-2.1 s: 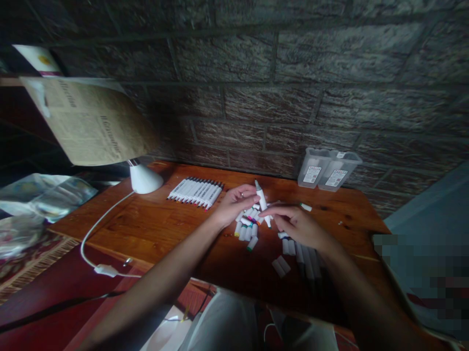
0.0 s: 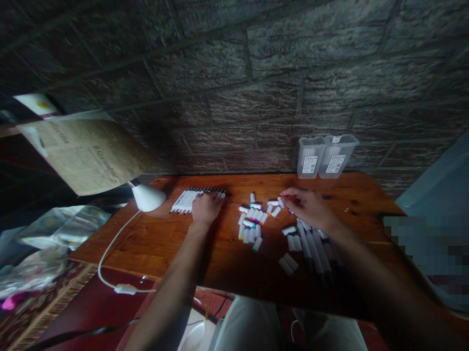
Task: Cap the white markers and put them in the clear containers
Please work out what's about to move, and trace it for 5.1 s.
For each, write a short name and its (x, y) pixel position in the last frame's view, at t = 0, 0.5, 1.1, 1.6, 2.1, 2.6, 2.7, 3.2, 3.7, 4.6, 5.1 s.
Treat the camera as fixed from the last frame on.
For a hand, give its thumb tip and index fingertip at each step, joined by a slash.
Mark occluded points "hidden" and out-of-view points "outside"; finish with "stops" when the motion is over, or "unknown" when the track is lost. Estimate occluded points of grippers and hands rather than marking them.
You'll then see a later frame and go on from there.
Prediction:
white marker: hidden hidden hidden (303, 245) (303, 210) (284, 202) (281, 202) (285, 187) (263, 209) (222, 207) (221, 204)
left hand: (221, 199)/(219, 200) (221, 197)/(217, 199) (222, 195)/(218, 193) (220, 198)/(216, 194) (243, 194)/(243, 195) (248, 194)/(248, 197) (254, 198)/(254, 199) (254, 193)/(257, 205) (258, 202)/(263, 199) (228, 197)/(223, 198) (224, 201)/(220, 201)
right hand: (285, 199)/(279, 198) (284, 199)/(280, 201) (290, 207)/(289, 212) (296, 234)/(308, 237) (299, 203)/(308, 211) (289, 194)/(289, 202) (285, 197)/(285, 202) (282, 197)/(279, 185) (271, 216)/(257, 209) (276, 206)/(272, 197) (282, 196)/(280, 201)

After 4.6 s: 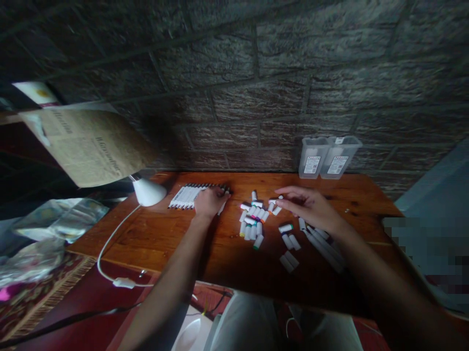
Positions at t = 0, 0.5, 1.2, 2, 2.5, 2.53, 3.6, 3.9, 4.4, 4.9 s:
white marker: (223, 204) (222, 201) (223, 192) hidden hidden hidden hidden hidden hidden hidden
white marker: hidden hidden hidden (321, 244) (266, 185) (267, 185) (251, 196) (231, 190) (228, 198) (227, 193)
left hand: (229, 194)/(224, 195) (225, 198)/(221, 198) (223, 194)/(219, 189) (231, 185)/(232, 191) (241, 190)/(242, 196) (241, 189)/(241, 197) (253, 199)/(256, 195) (233, 193)/(234, 191) (229, 200)/(225, 204) (227, 197)/(223, 194)
right hand: (279, 204)/(274, 195) (285, 194)/(282, 199) (294, 193)/(291, 197) (323, 248)/(329, 257) (263, 195)/(263, 191) (264, 195)/(263, 192) (266, 202)/(254, 187) (274, 193)/(271, 175) (278, 191)/(276, 173) (291, 181)/(288, 174)

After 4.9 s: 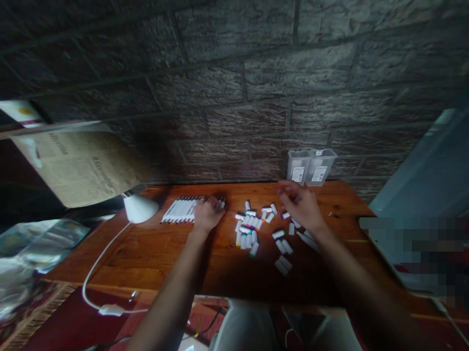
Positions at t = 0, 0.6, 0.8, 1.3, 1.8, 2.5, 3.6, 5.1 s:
white marker: (308, 241) (310, 244) (305, 245) (264, 195) (267, 193) (252, 219) (227, 207) (224, 210)
left hand: (222, 209)/(217, 206) (224, 205)/(218, 198) (225, 199)/(224, 197) (233, 201)/(235, 201) (233, 199)/(233, 201) (251, 212)/(250, 210) (228, 211)/(224, 213) (213, 185)/(218, 201)
right hand: (281, 191)/(278, 185) (319, 250)/(318, 253) (316, 251)/(316, 257) (263, 200)/(264, 199) (265, 207)/(267, 200) (263, 212)/(253, 211) (274, 201)/(267, 194) (273, 200)/(270, 199)

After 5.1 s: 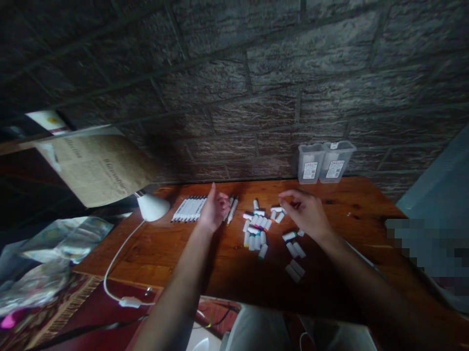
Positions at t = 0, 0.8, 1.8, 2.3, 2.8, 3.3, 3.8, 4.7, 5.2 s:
white marker: (359, 254) (359, 254) hidden (313, 184) (314, 182) (309, 186) (290, 200) (240, 207) (235, 208)
pile of white marker caps: (262, 232) (262, 232) (282, 231) (286, 226) (296, 222) (288, 228) stops
left hand: (220, 183)/(226, 199) (211, 180)/(214, 201) (307, 305)/(292, 228) (288, 263)/(267, 210) (295, 244)/(285, 204) (267, 193)/(271, 194) (284, 203)/(282, 201) (242, 207)/(240, 211) (228, 204)/(225, 205)
right hand: (283, 198)/(279, 196) (340, 227)/(336, 223) unknown

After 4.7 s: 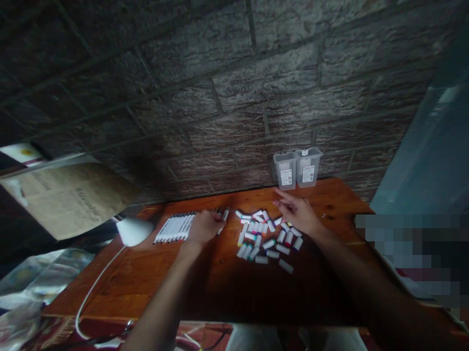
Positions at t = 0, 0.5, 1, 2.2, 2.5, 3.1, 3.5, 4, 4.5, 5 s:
left hand: (223, 221)/(222, 225) (210, 220)/(208, 221) (216, 219)/(215, 215) (215, 220)/(215, 221) (216, 220)/(217, 219) (242, 219)/(236, 205) (256, 228)/(258, 211) (270, 268)/(267, 220) (283, 278)/(270, 217) (277, 257)/(259, 211)
right hand: (277, 204)/(273, 188) (278, 200)/(274, 188) (280, 199)/(276, 189) (281, 199)/(276, 192) (280, 198)/(276, 192) (279, 203)/(274, 201) (267, 210)/(265, 214) (260, 226)/(257, 214) (261, 212)/(257, 209) (267, 206)/(261, 213)

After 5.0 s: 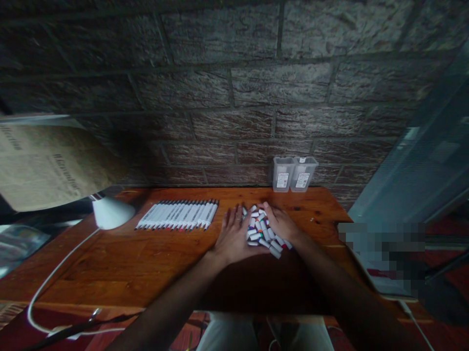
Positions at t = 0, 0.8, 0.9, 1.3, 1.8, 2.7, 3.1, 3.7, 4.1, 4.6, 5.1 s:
left hand: (268, 254)/(255, 209) (276, 264)/(263, 212) (277, 262)/(263, 213) (266, 244)/(253, 208) (263, 242)/(257, 214) (259, 214)/(260, 203) (255, 218)/(254, 199) (249, 254)/(253, 205) (253, 249)/(257, 205) (250, 215)/(249, 205) (216, 208)/(213, 210)
right hand: (265, 205)/(255, 211) (271, 201)/(263, 206) (272, 199)/(263, 204) (273, 199)/(266, 204) (267, 204)/(260, 212) (266, 204)/(259, 210) (269, 201)/(263, 208) (258, 201)/(253, 208) (265, 199)/(258, 209) (276, 202)/(270, 197) (274, 203)/(269, 199)

